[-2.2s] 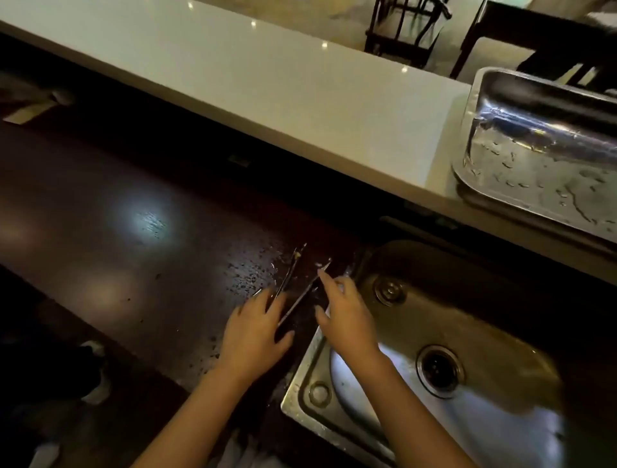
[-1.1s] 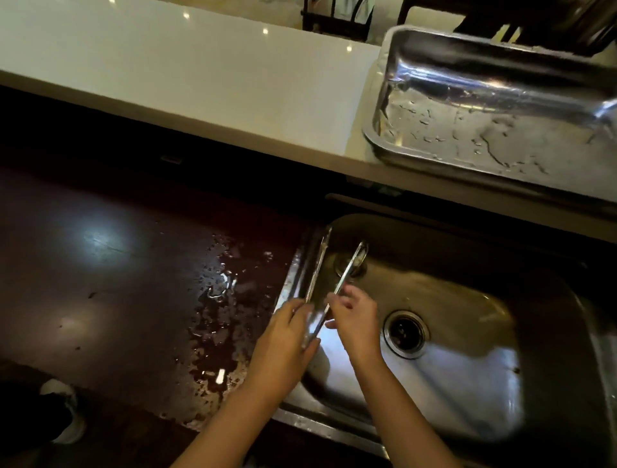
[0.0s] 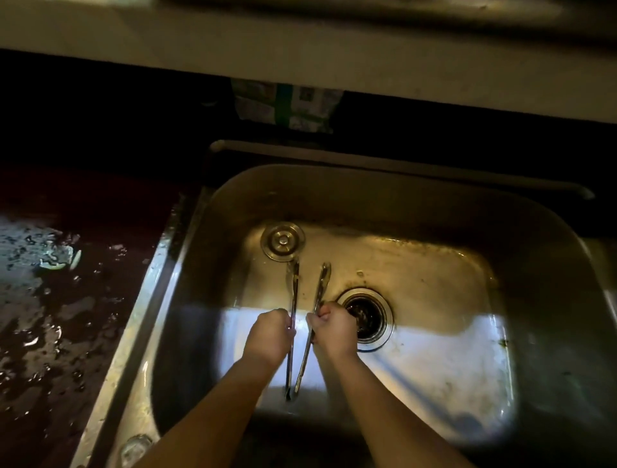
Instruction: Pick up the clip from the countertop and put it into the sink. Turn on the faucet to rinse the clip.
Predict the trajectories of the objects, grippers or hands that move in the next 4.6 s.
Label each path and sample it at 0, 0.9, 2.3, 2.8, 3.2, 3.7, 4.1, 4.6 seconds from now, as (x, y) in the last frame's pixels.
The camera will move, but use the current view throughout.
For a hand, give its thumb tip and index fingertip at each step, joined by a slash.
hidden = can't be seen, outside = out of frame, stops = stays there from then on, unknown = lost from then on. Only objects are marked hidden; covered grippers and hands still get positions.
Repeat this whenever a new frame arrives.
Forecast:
metal tongs (clip): (303, 328) (307, 328) (307, 328) (307, 328) (307, 328) (304, 334) (309, 329) (381, 367)
left hand: (289, 328)/(289, 329) (354, 353)/(342, 343) outside/(478, 434) outside/(467, 432) (333, 377)/(328, 349) (293, 358)/(294, 338) (295, 352)/(304, 328) (383, 404)/(387, 406)
right hand: (309, 314)/(312, 320) (390, 348)/(391, 349) outside outside/(598, 461) (369, 367)/(369, 342) (311, 339)/(312, 326) (322, 326)/(325, 312) (386, 354)/(385, 359)

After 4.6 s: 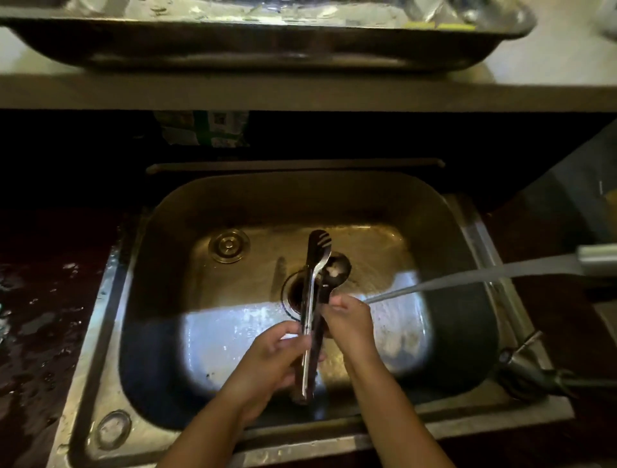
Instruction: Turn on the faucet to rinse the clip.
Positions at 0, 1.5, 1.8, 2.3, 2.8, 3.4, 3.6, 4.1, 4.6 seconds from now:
metal tongs (clip): (312, 314) (364, 309) (367, 299) (357, 318) (341, 331) (370, 327) (364, 326) (357, 321) (367, 299)
left hand: (312, 335)/(318, 338) (353, 327)/(363, 329) (357, 314)/(366, 314) (345, 335)/(357, 340) (320, 347)/(328, 335) (362, 354)/(363, 356) (348, 349)/(356, 351) (339, 349)/(351, 354) (355, 324)/(369, 326)
right hand: (318, 307)/(316, 310) (374, 365)/(350, 338) (380, 354)/(349, 327) (378, 298)/(383, 290) (362, 314)/(358, 309) (422, 304)/(415, 289) (418, 314)/(407, 287) (391, 325)/(366, 304) (390, 340)/(362, 317)

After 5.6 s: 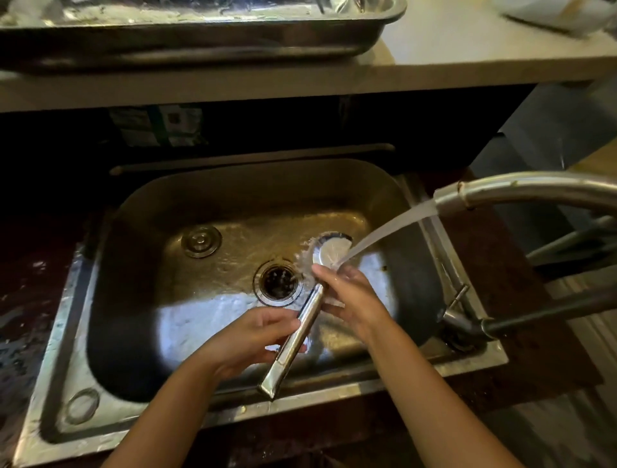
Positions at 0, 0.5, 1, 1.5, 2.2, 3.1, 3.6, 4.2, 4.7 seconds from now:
metal tongs (clip): (308, 314) (305, 317) (305, 301) (309, 293) (311, 297) (340, 262) (344, 250) (338, 265) (340, 256)
left hand: (301, 321)/(314, 326) (301, 326)/(313, 325) (295, 321)/(298, 298) (299, 317)/(295, 292) (304, 314)/(312, 316) (337, 277)/(340, 286) (324, 291)/(335, 295) (310, 308)/(312, 283) (348, 255)/(351, 256)
right hand: (311, 268)/(316, 264) (332, 240)/(336, 266) (353, 229)/(337, 245) (335, 255)/(337, 253) (354, 224)/(352, 244) (369, 206)/(377, 204) (376, 192)/(381, 195) (361, 232)/(364, 234) (356, 216)/(356, 204)

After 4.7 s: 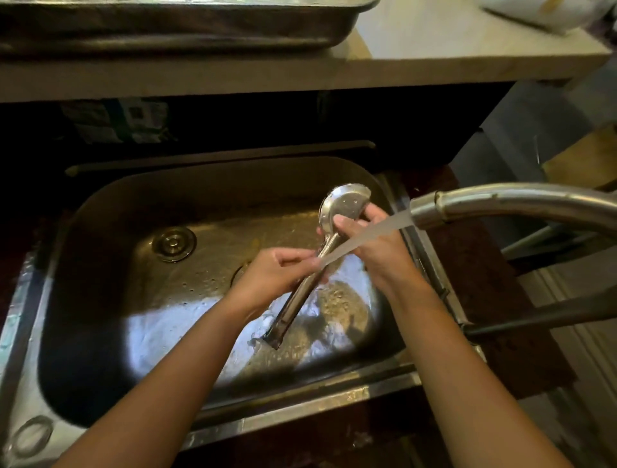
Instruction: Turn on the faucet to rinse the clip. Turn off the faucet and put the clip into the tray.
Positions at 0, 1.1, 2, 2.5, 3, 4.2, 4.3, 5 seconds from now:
metal tongs (clip): (316, 262) (318, 242) (309, 257) (227, 287) (159, 312) outside outside outside
left hand: (324, 262)/(328, 262) (320, 268)/(330, 270) (314, 282)/(322, 282) (207, 285)/(232, 289) (150, 313)/(157, 318) outside outside outside
right hand: (333, 219)/(332, 207) (402, 277)/(409, 254) (338, 275)/(338, 258) (232, 262)/(229, 269) (167, 309)/(158, 317) (6, 174)/outside unknown

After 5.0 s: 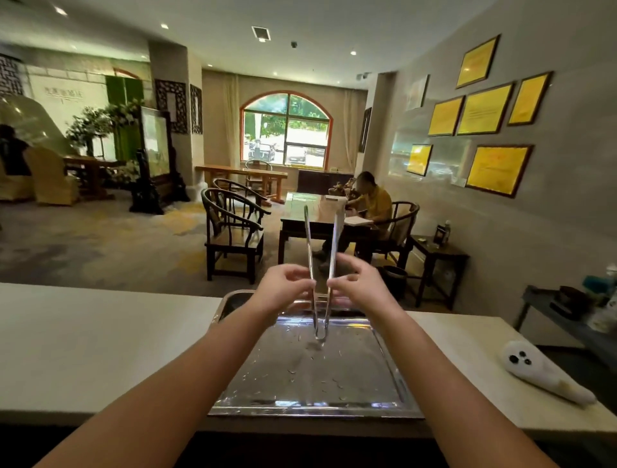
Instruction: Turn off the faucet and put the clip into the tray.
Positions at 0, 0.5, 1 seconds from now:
metal tongs (clip): (321, 272) (314, 353) (314, 355)
left hand: (315, 284)/(315, 274) (309, 360)/(309, 362) (309, 358)/(304, 360)
right hand: (327, 284)/(336, 253) (323, 357)/(321, 343) (324, 357)/(326, 348)

